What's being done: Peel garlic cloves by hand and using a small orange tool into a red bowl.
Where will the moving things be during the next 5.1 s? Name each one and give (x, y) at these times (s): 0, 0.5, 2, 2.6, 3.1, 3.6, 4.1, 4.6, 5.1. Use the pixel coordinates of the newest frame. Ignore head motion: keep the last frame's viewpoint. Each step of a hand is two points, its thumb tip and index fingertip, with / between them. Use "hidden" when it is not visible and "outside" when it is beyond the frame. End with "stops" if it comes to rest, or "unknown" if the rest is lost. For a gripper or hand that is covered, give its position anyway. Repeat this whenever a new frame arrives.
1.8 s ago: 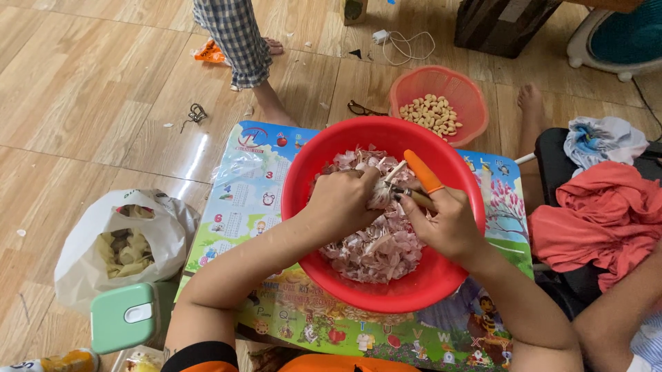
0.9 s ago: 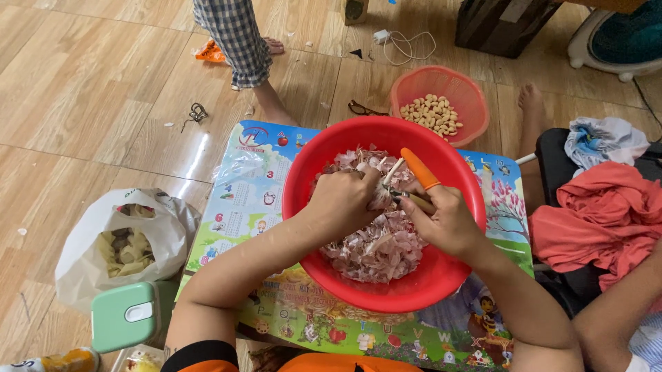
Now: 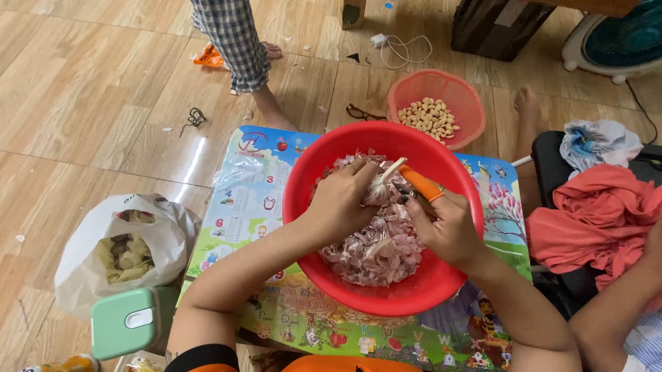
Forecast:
small paring knife: (412, 195) (409, 199) (406, 208) (406, 198) (410, 197) (418, 187) stops
left hand: (373, 206)/(380, 177) (384, 211)/(384, 180) (389, 221)/(375, 183) (387, 214)/(372, 184) (391, 220)/(370, 189) (396, 221)/(375, 192) stops
right hand: (413, 203)/(410, 181) (405, 198)/(397, 185) (397, 206)/(401, 177) (410, 199)/(408, 177) (411, 192)/(413, 195) (420, 193)/(407, 182) (415, 191)/(414, 186) (427, 190)/(421, 184) (416, 187)/(407, 179)

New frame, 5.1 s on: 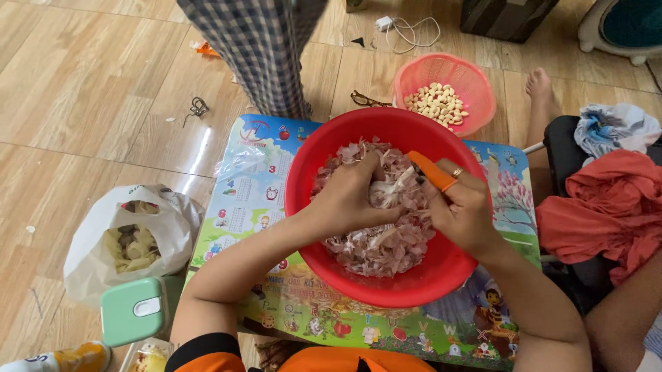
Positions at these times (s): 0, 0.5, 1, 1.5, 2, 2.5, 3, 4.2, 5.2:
garlic bulb: (384, 193) (380, 187) (378, 186) (380, 187) (378, 174) (381, 169) (387, 170) (386, 174) (384, 179)
small paring knife: (421, 179) (417, 186) (417, 189) (424, 179) (403, 186) (402, 187) (410, 182) (408, 188) hidden
left hand: (401, 210)/(380, 179) (398, 203)/(376, 175) (398, 202)/(376, 174) (394, 205)/(380, 172) (391, 188)/(395, 153) (380, 182)/(393, 150) (384, 184)/(395, 144) (377, 163)/(401, 155) (384, 191)/(385, 169)
right hand: (422, 176)/(413, 168) (417, 181)/(414, 163) (410, 187)/(411, 176) (427, 177)/(420, 163) (406, 188)/(405, 180) (410, 192)/(404, 182) (412, 181)/(406, 176) (408, 190)/(400, 175) (418, 187)/(410, 175)

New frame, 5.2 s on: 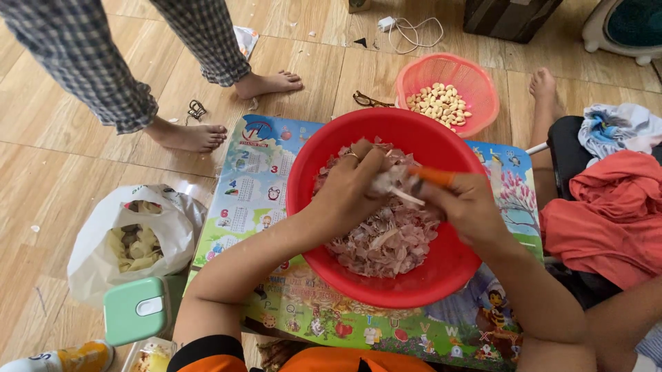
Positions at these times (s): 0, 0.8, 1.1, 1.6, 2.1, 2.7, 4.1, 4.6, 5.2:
small paring knife: hidden (417, 183) (415, 196) (413, 194) (418, 193) (414, 187) (412, 193) (415, 198) (419, 200)
left hand: (386, 191)/(387, 170) (391, 186)/(400, 145) (388, 197)/(403, 149) (393, 198)/(406, 153) (387, 197)/(406, 148) (386, 198)/(410, 149) (387, 197)/(409, 148) (382, 203)/(407, 149) (371, 196)/(408, 141)
right hand: (421, 187)/(412, 176) (414, 191)/(412, 178) (404, 195)/(398, 185) (412, 187)/(405, 188) (407, 192)/(402, 176) (408, 183)/(405, 189) (407, 189)/(398, 186) (404, 194)/(399, 189) (406, 200)/(400, 189)

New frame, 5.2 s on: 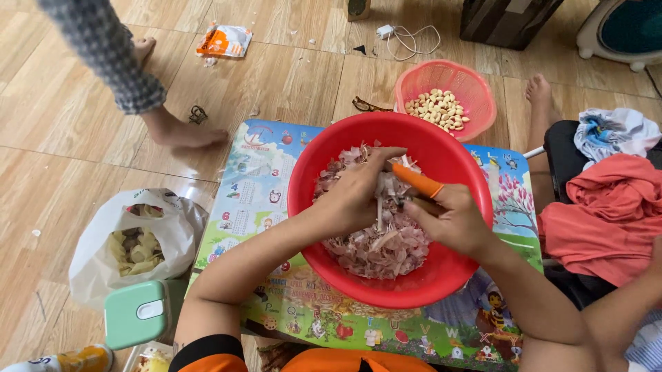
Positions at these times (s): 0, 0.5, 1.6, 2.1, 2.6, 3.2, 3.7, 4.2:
small paring knife: (419, 203) (415, 200) (415, 197) (420, 200) (424, 192) (424, 195) (425, 201) (417, 187)
left hand: (371, 199)/(407, 144) (384, 198)/(406, 142) (378, 195)/(405, 140) (380, 199)/(411, 144) (386, 196)/(412, 141) (386, 197)/(417, 143) (387, 202)/(421, 144) (377, 197)/(408, 167)
right hand: (405, 202)/(400, 191) (407, 199)/(401, 188) (406, 198)/(401, 179) (412, 198)/(403, 179) (414, 197)/(403, 179) (414, 201)/(404, 181) (416, 208)/(401, 195) (413, 183)/(410, 193)

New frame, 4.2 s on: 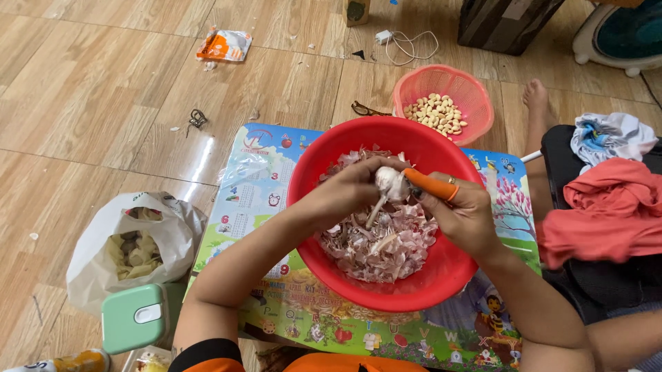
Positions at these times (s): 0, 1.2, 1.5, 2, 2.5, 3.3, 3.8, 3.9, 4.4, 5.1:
small paring knife: (416, 190) (415, 190) (418, 186) (423, 180) (428, 200) (418, 197) (420, 200) (417, 201) (426, 186) (407, 197)
left hand: (376, 200)/(406, 171) (384, 202)/(401, 171) (388, 208)/(398, 174) (397, 194)/(401, 153) (400, 196)/(400, 155) (392, 193)/(401, 153) (394, 193)/(403, 156) (393, 193)/(403, 155) (393, 194)/(404, 162) (388, 200)/(400, 164)
right hand: (411, 186)/(408, 196) (414, 186)/(409, 194) (436, 182)/(433, 183) (421, 184)/(420, 166) (413, 198)/(417, 180) (412, 197)/(408, 182) (414, 198)/(409, 192) (409, 200)/(405, 185) (420, 185)/(409, 184) (404, 196)/(394, 180)

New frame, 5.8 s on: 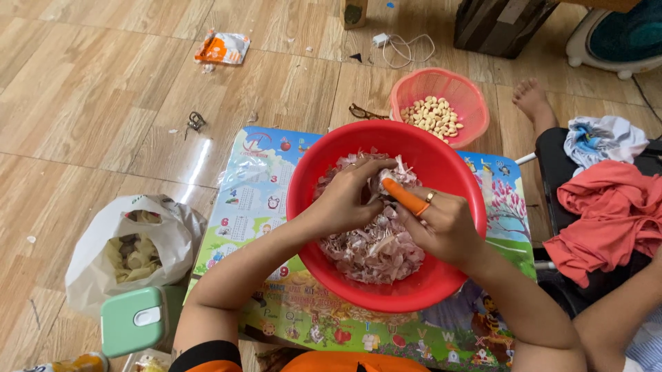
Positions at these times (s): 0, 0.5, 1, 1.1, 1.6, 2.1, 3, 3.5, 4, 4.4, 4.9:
small paring knife: (395, 202) (390, 199) (406, 191) (405, 192) (410, 193) (398, 196) (404, 195) (391, 199) (389, 198) (421, 187) (388, 199)
right hand: (396, 203)/(395, 199) (400, 203)/(402, 204) (403, 195)/(400, 191) (404, 198)/(401, 191) (411, 190)/(404, 195) (402, 199)/(399, 195) (404, 195)/(397, 195) (398, 201)/(397, 201) (400, 199)/(399, 203) (416, 183)/(413, 189) (397, 201)/(395, 203)

